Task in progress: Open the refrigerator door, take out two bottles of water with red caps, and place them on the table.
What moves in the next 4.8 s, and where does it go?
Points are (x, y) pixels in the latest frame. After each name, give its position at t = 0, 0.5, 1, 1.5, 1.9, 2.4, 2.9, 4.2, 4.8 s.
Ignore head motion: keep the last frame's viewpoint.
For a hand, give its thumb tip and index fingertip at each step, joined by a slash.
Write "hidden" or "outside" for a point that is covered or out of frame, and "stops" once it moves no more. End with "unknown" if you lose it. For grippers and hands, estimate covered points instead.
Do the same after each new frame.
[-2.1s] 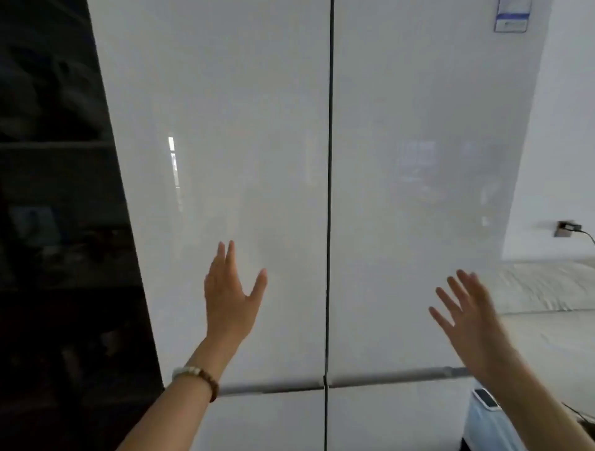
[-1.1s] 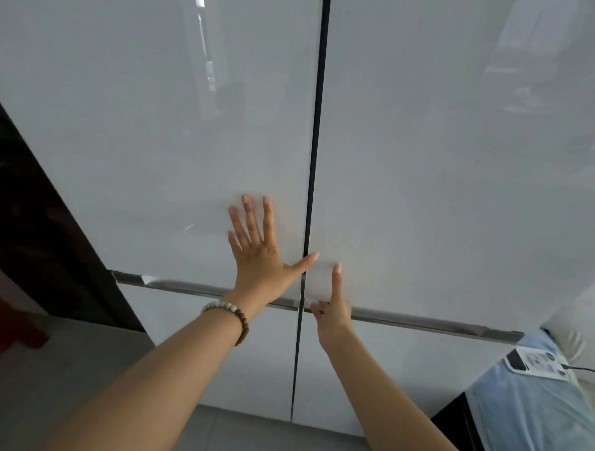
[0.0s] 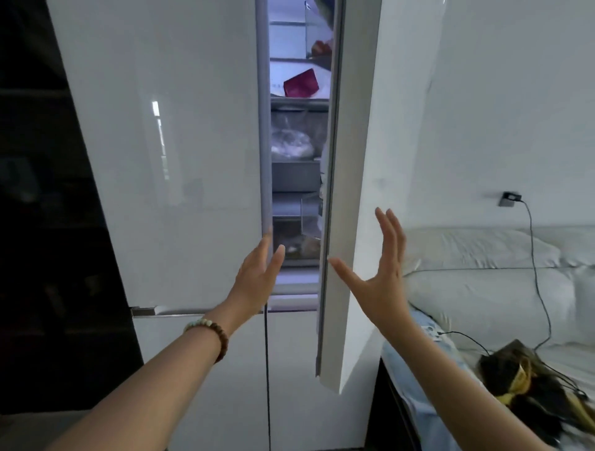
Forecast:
white refrigerator door, right-hinged: (372, 186) (481, 164) (578, 175) (576, 170) (523, 188) (523, 188) hidden hidden hidden
white refrigerator door, left-hinged: (172, 158) (172, 158) (172, 158) (172, 158) (172, 158) (172, 158) (194, 231) (163, 184) outside
left hand: (285, 245)/(271, 226) (397, 207)/(382, 188) (508, 220)/(498, 218) (550, 218)/(525, 213) (320, 237)/(310, 225) (220, 284)/(205, 268) (228, 289)/(210, 272) (186, 249)/(138, 224) (44, 208)/outside
right hand: (333, 256)/(377, 209) (430, 238)/(450, 183) (556, 231)/(587, 181) (587, 210)/outside (388, 233)/(394, 200) (255, 292)/(269, 289) (247, 285)/(258, 282) (215, 244)/(207, 247) (111, 209)/(95, 200)

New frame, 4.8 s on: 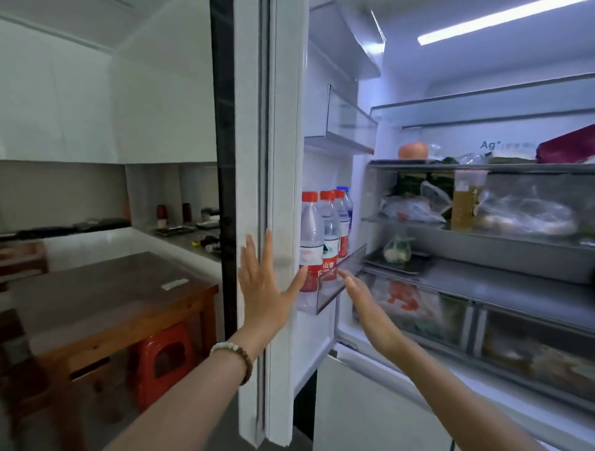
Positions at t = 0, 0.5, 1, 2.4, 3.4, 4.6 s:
white refrigerator door, left-hinged: (293, 205) (254, 178) (259, 174) (191, 208) stops
red-capped water bottle: (311, 244) (311, 244) (311, 244) (248, 206) outside (26, 257)
red-capped water bottle: (328, 237) (328, 237) (328, 237) (268, 238) (94, 225) (60, 271)
left hand: (307, 266)/(265, 229) (252, 242)/(231, 205) (219, 217)/(213, 203) (253, 198)/(244, 194) (35, 182)/(42, 185) (35, 256)/(35, 258)
right hand: (348, 278)/(335, 264) (279, 252)/(283, 242) (252, 247)/(256, 246) (254, 212)/(263, 201) (63, 192)/(70, 186) (48, 265)/(56, 264)

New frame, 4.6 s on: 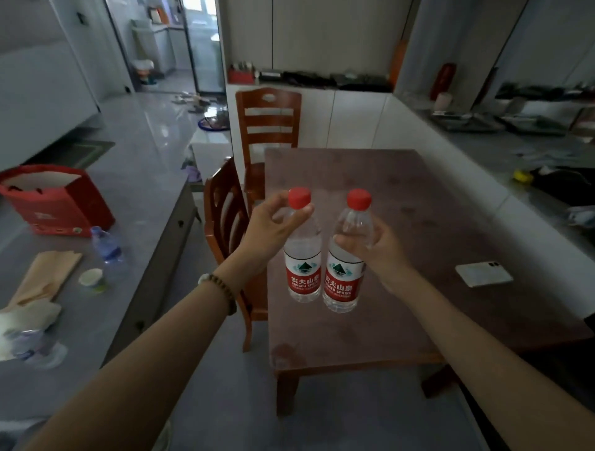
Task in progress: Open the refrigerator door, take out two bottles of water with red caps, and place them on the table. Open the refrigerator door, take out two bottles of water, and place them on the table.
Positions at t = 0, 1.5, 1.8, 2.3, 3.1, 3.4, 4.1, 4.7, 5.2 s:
red-capped water bottle: (348, 253) (333, 257) (333, 255) (332, 250) stops
left hand: (313, 206)/(310, 198) (314, 231)/(316, 228) (321, 227)/(314, 215) (546, 194)/(537, 166) unknown
right hand: (332, 240)/(340, 220) (328, 257)/(328, 234) (331, 256)/(331, 230) outside unknown

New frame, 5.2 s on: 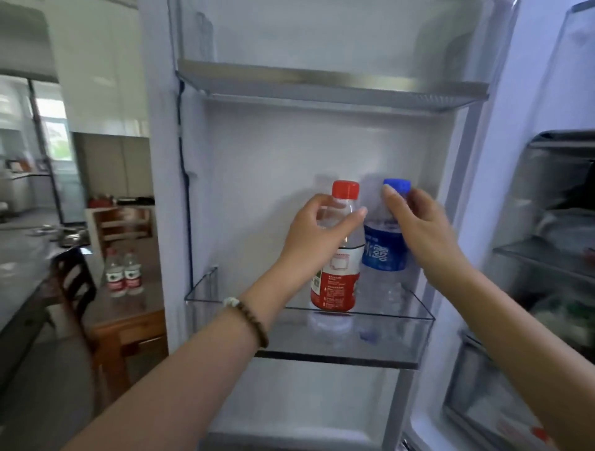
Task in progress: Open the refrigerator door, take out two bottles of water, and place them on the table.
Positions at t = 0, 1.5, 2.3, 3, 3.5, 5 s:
red-capped water bottle: (338, 256) outside outside (68, 247) (100, 259) (108, 254)
blue-capped water bottle: (385, 246) outside (24, 240) (98, 247) (123, 260) (124, 252)
left hand: (365, 207)/(348, 202) outside outside (81, 233)/(83, 232) (109, 250)/(110, 249) (189, 229)/(193, 225)
right hand: (390, 185)/(379, 187) outside (10, 191)/(18, 194) (99, 233)/(102, 229) (124, 251)/(127, 248) (215, 229)/(226, 226)

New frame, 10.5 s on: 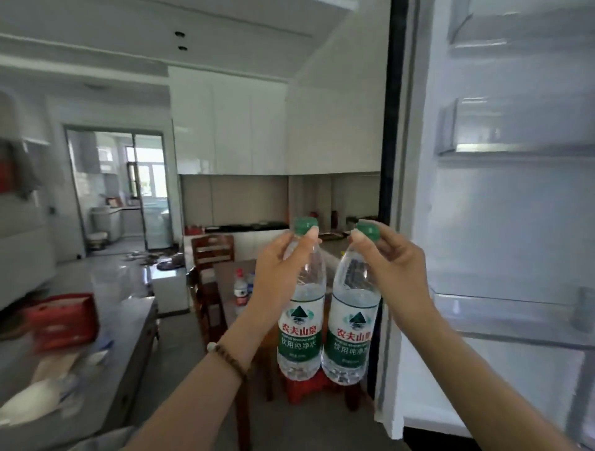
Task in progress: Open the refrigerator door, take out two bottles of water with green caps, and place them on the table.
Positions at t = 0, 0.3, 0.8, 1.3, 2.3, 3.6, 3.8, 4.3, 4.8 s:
green-capped water bottle: (301, 302) (223, 293) (229, 259) (248, 258) (264, 285) (266, 293) (266, 293) (266, 293) hidden
green-capped water bottle: (353, 305) (264, 280) (252, 252) (264, 250) (276, 272) (275, 282) (275, 282) (275, 282) hidden
left hand: (315, 232)/(321, 237) (227, 236)/(230, 234) (229, 223)/(230, 222) (250, 233)/(249, 231) (268, 266)/(265, 264) (274, 259)/(270, 255) (292, 254)/(291, 249) (337, 244)/(344, 236) (336, 192)/(344, 173)
right hand: (354, 233)/(353, 224) (260, 229)/(262, 220) (246, 226)/(248, 218) (261, 232)/(263, 228) (273, 263)/(274, 259) (285, 263)/(288, 258) (306, 261)/(313, 254) (352, 254)/(369, 237) (335, 219)/(346, 186)

